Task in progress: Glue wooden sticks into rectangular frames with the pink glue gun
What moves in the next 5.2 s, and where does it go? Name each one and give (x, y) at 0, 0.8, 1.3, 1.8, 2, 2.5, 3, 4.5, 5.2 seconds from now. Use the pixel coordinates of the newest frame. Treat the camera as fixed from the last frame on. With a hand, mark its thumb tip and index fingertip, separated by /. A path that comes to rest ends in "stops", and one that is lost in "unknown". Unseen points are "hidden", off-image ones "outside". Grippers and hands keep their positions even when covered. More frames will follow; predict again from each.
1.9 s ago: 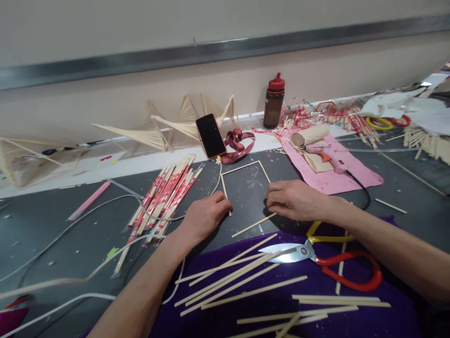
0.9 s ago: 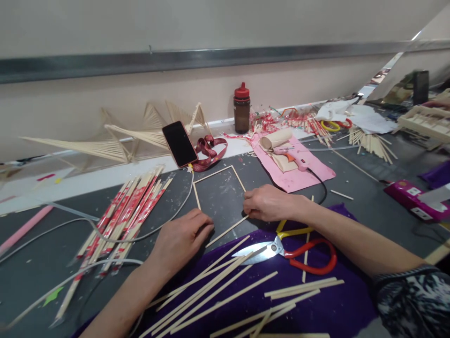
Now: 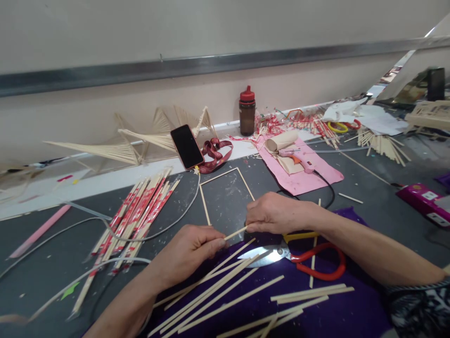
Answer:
short wooden stick: (228, 237) (218, 221) (218, 218) (229, 224) (230, 221) (229, 223) (228, 224) (221, 217) (222, 219)
pink glue gun: (300, 159) (300, 159) (300, 159) (300, 159) (300, 159) (299, 155) (299, 142) (255, 181) (256, 183)
left hand: (227, 240)/(227, 255) (213, 227)/(216, 236) (217, 224)/(219, 228) (228, 232)/(229, 231) (228, 232)/(229, 228) (228, 232)/(229, 228) (227, 231)/(228, 227) (219, 223)/(222, 221) (220, 226)/(223, 223)
right hand: (248, 231)/(257, 233) (258, 189)/(268, 199) (260, 162)/(253, 158) (248, 213)/(247, 215) (251, 209)/(244, 212) (300, 163)/(305, 162) (303, 150)/(307, 150) (263, 185)/(264, 183) (263, 188)/(265, 186)

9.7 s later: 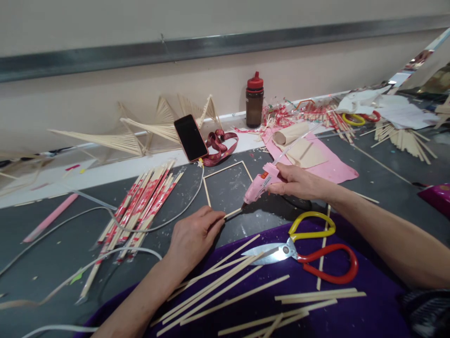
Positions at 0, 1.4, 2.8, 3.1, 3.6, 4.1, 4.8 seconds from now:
short wooden stick: (226, 217) (225, 212) (226, 216) (227, 217) (228, 216) (231, 214) (238, 221)
pink glue gun: (261, 182) (264, 173) (264, 178) (264, 181) (269, 176) (291, 187) (287, 196)
left hand: (223, 221)/(226, 218) (222, 218)/(227, 218) (224, 220)/(228, 219) (224, 221)/(227, 219) (226, 221)/(228, 219) (229, 219)/(233, 218) (234, 225)/(237, 222)
right hand: (268, 189)/(272, 184) (272, 180)/(276, 177) (272, 185)/(275, 182) (272, 188)/(275, 184) (278, 183)/(284, 180) (296, 198)/(315, 205) (294, 207)/(307, 210)

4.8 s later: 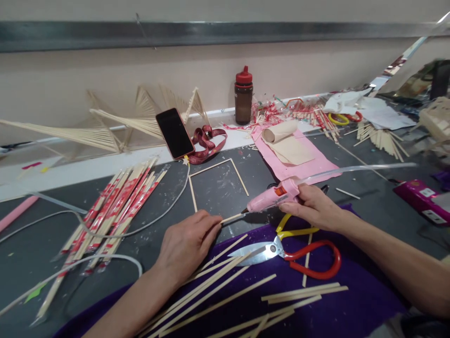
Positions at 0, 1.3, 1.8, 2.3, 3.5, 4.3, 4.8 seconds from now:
short wooden stick: (225, 222) (226, 222) (226, 224) (230, 213) (233, 204) stops
pink glue gun: (274, 195) (286, 172) (289, 146) (293, 152) stops
left hand: (220, 226)/(224, 223) (221, 230)/(227, 225) (222, 231)/(227, 227) (227, 217)/(230, 214) (231, 208)/(230, 208) (230, 205)/(230, 206) (230, 204)/(229, 206)
right hand: (281, 206)/(294, 209) (291, 171)/(290, 173) (292, 148)/(292, 149) (260, 174)/(255, 174) (244, 188)/(242, 189) stops

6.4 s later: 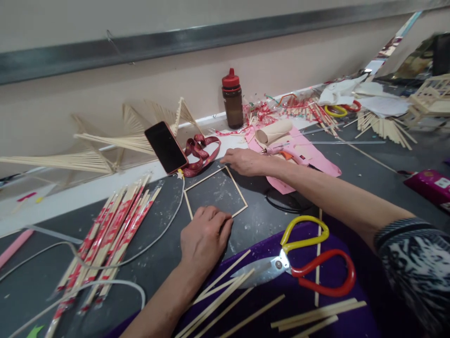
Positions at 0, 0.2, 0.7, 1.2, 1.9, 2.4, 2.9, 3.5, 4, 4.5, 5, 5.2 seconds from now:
short wooden stick: (233, 216) (232, 215) (234, 215) (234, 215) (233, 217) (220, 233) (213, 239) (210, 243) (227, 230) (244, 216) (243, 213) (242, 212)
left hand: (232, 219)/(231, 220) (231, 219)/(231, 220) (232, 218)/(231, 220) (232, 218)/(230, 220) (231, 220)/(230, 219) (188, 221)/(195, 220) (189, 230)/(200, 226) (192, 228)/(197, 227) (190, 230)/(194, 232) (189, 231)/(195, 232) (193, 228)/(196, 230) (193, 226)/(196, 228)
right hand: (231, 165)/(224, 167) (228, 166)/(224, 169) (228, 169)/(225, 173) (229, 167)/(223, 167) (245, 208)/(246, 210) (241, 220)/(238, 220) (207, 234)/(208, 234) (200, 237)/(207, 234) (203, 239)/(207, 233) (203, 241)/(207, 236) (198, 238)/(202, 235) (195, 241)/(200, 233)

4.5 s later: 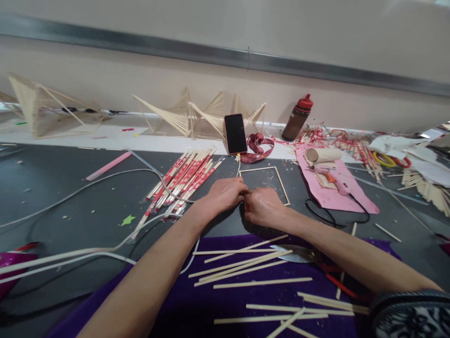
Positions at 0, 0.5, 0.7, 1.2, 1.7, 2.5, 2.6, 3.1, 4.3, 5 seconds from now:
short wooden stick: (285, 206) (286, 203) (286, 202) (285, 202) (285, 203) (267, 206) stops
pink glue gun: (335, 178) (335, 178) (335, 178) (335, 178) (335, 178) (335, 178) (335, 178) hidden (340, 172) (362, 154)
right hand: (249, 209)/(249, 208) (249, 205)/(247, 205) (248, 205)/(247, 203) (247, 206)/(247, 204) (247, 211)/(245, 207) (321, 132)/(320, 140) (314, 134)/(311, 141) (298, 140)/(290, 139) (340, 177)/(341, 181) (348, 168)/(349, 162)

